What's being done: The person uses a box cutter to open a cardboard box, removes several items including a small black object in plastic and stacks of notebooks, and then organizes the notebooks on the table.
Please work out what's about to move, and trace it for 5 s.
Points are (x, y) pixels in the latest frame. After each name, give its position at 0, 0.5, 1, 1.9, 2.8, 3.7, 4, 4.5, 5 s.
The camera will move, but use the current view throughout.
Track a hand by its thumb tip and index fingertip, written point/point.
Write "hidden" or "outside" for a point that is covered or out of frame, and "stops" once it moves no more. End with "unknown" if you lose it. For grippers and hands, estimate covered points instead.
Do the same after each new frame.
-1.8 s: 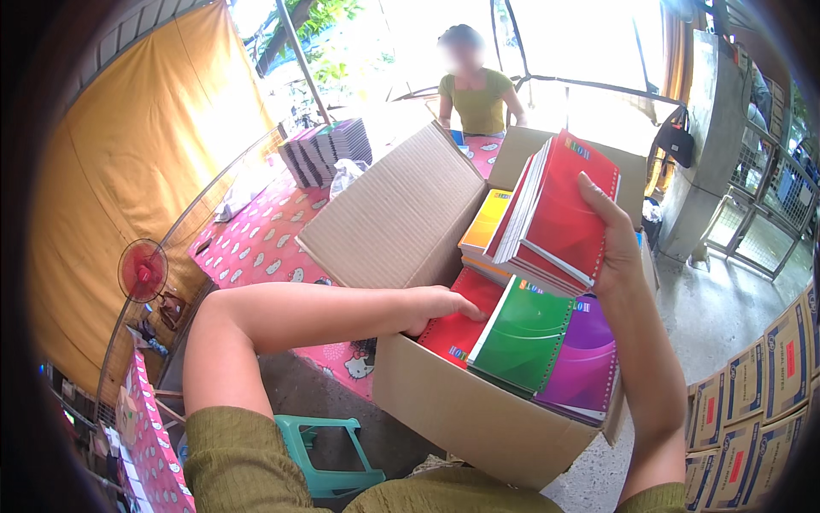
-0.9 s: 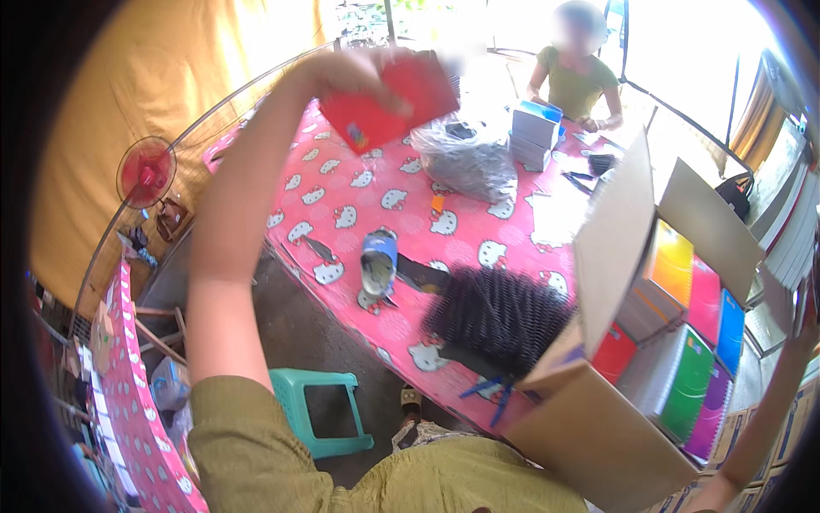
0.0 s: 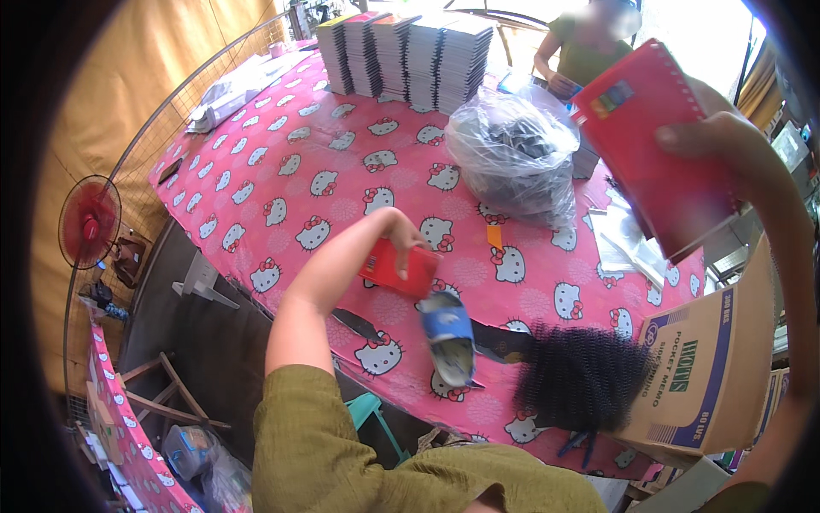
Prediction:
stack of red notebooks: (656, 147) (456, 219) (408, 258) (472, 291) hidden hidden hidden hidden hidden
stack of red notebooks: (400, 268) (422, 281) (422, 281) (422, 281) hidden hidden hidden hidden hidden
left hand: (397, 280)/(427, 266) (402, 258)/(382, 206) (383, 262)/(377, 269) (445, 185)/(390, 176) (679, 390)/(668, 372) (673, 393)/(657, 390) (668, 398)/(653, 395) stops
right hand: (656, 152)/(619, 98) (433, 219)/(429, 196) (383, 237)/(393, 241) unknown

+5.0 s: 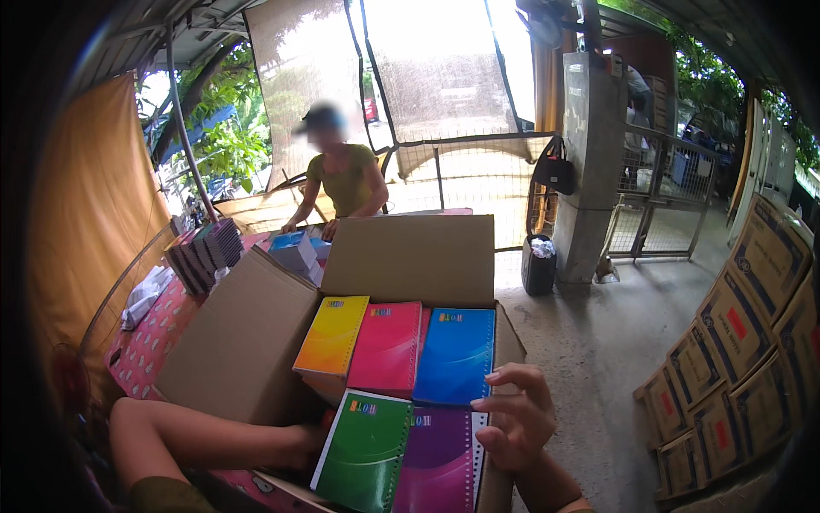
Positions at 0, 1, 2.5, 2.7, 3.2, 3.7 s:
left hand: (352, 445)/(354, 443) (347, 441)/(349, 442) (364, 436)/(361, 441) (367, 434)/(362, 438) (368, 435)/(365, 440) (361, 440)/(361, 439)
right hand: (474, 438)/(479, 403) outside outside outside unknown

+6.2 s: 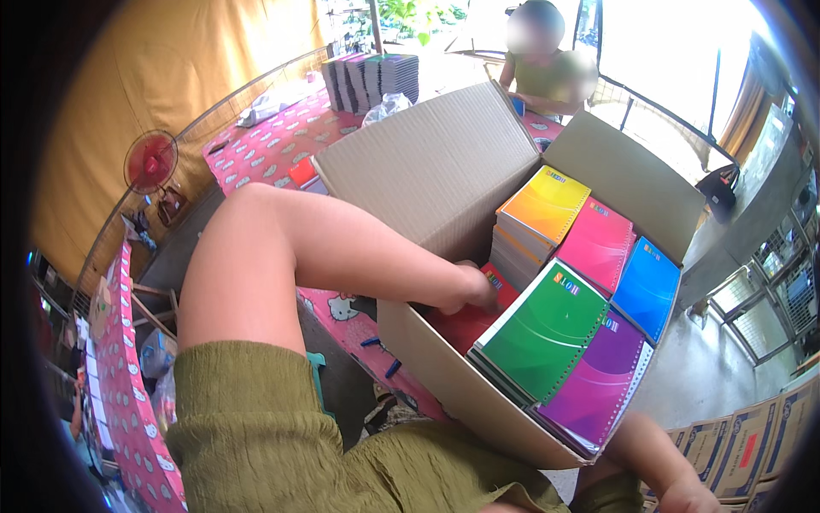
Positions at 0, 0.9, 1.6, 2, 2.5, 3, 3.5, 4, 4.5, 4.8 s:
stack of red notebooks: (471, 312) (471, 312) (471, 308) (481, 262) (525, 181) (605, 156) (646, 158) (622, 159) (561, 157) (457, 106)
gray-backed red notebook: hidden hidden hidden hidden (468, 313) (468, 313) (443, 315) (452, 306) (488, 184) hidden
left hand: (499, 308)/(471, 285) (499, 310)/(481, 294) (501, 307)/(492, 303) (525, 255)/(511, 245) (582, 105)/(562, 130) (514, 247)/(492, 275) (483, 311)/(463, 304) (463, 287)/(462, 276) (552, 88)/(557, 118) (484, 41)/(500, 69)

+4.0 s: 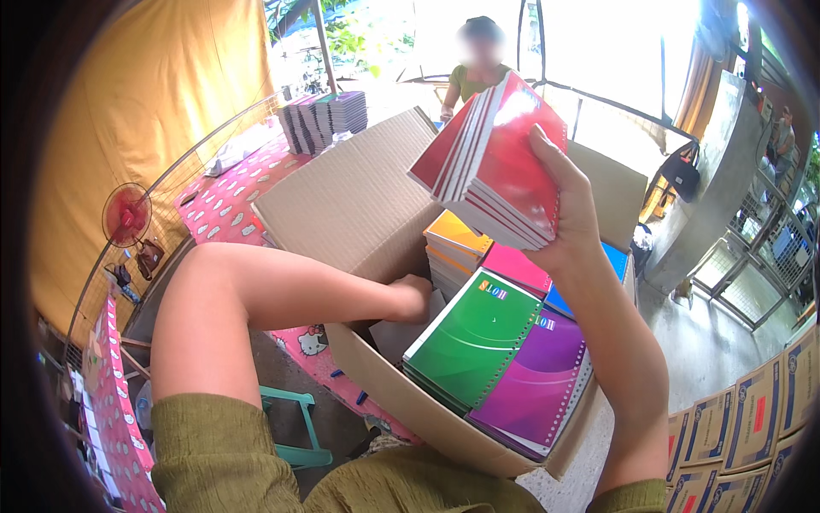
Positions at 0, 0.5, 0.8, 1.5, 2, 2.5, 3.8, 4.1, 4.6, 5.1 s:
stack of red notebooks: (493, 160) (422, 174) (299, 162) (248, 184) (271, 210) (278, 213) hidden hidden hidden hidden
stack of red notebooks: hidden (421, 330) (421, 330) (421, 330) (421, 330) (421, 330) hidden hidden (409, 327) (504, 164)
gray-backed red notebook: (407, 328) (364, 212) hidden hidden hidden hidden hidden hidden hidden hidden
left hand: (417, 309)/(417, 299) (430, 111)/(452, 136) (331, 98)/(378, 107) (252, 168)/(259, 177) (276, 196)/(281, 206) (266, 194)/(275, 219) (433, 352)/(428, 356) (440, 353)/(436, 358) (446, 326)/(441, 328) (482, 192)/(501, 107)
right hand: (539, 131)/(511, 132) (487, 132)/(459, 136) (350, 113)/(359, 107) (335, 170)/(406, 95) (448, 270)/(613, 164) (609, 394)/(687, 349) (594, 350)/(591, 359) (596, 349)/(593, 360) (596, 343)/(599, 353) (468, 253)/(558, 71)

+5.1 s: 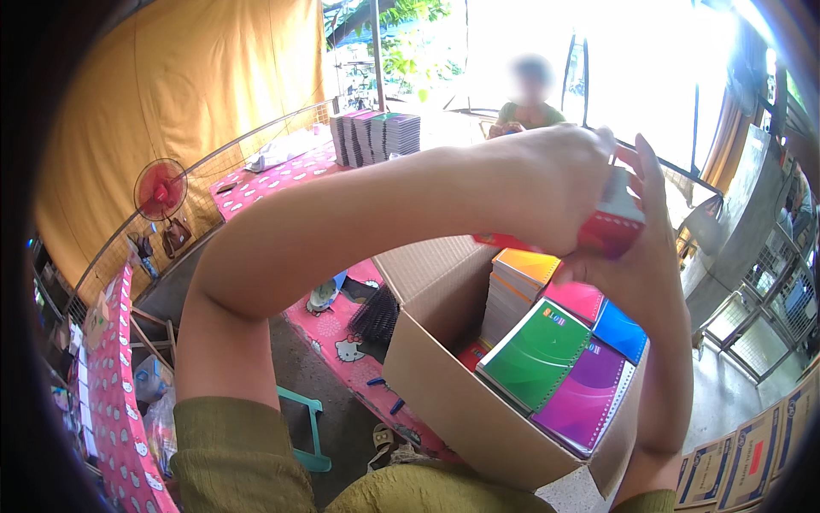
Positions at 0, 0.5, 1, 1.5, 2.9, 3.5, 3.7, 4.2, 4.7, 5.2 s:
stack of red notebooks: (596, 218) (641, 163) (667, 176) (678, 179) (650, 182) (701, 170) (701, 221) (281, 261) (299, 256) (304, 265)
stack of red notebooks: (471, 357) (471, 357) hidden hidden hidden (244, 177) (245, 247) (296, 272) (287, 268) (281, 263)
left hand: (561, 234)/(580, 168) (564, 140)/(545, 68) (478, 372)/(468, 360) (480, 374)/(471, 361) (488, 352)/(475, 335) (219, 141)/(240, 131) (238, 223)/(249, 227) (293, 256)/(300, 264) (268, 255)/(299, 258) (281, 245)/(298, 264)
right hand: (557, 279)/(630, 150) (638, 190)/(686, 168) (685, 192)/(675, 179) (695, 195)/(685, 182) (673, 189)/(663, 182) (729, 193)/(717, 183) (744, 221)/(735, 209) (304, 271)/(317, 264) (302, 250)/(309, 256) (308, 254)/(326, 284)

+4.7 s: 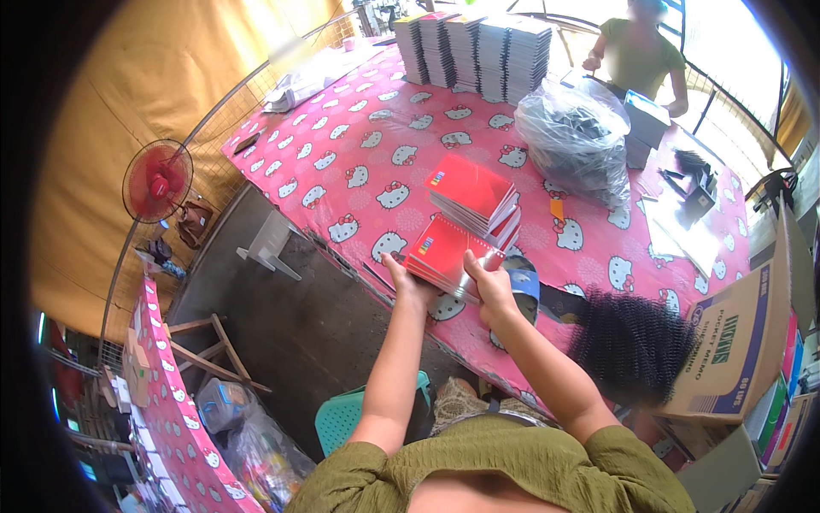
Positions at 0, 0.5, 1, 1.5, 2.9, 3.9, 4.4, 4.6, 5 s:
stack of red notebooks: (451, 254) (462, 271) (442, 254) (447, 282) (438, 244) stops
red notebook with loose pages: hidden hidden hidden (493, 299) (525, 329) (511, 332) (503, 343) (514, 334) (534, 367)
left hand: (382, 253)/(430, 244) (409, 238)/(427, 252) (412, 233)/(423, 241) (445, 293)/(443, 248) (416, 236)/(417, 219) (496, 322)/(493, 319) (485, 320)/(499, 321) (477, 316)/(490, 308) (510, 387)/(533, 362)
right hand: (468, 252)/(468, 252) (483, 260)/(491, 283) (464, 264)/(467, 280) (591, 497)/(616, 477) (526, 368)/(550, 320) (515, 366)/(537, 323) (501, 368)/(532, 324) (509, 368)/(555, 326) (555, 356)/(538, 348)

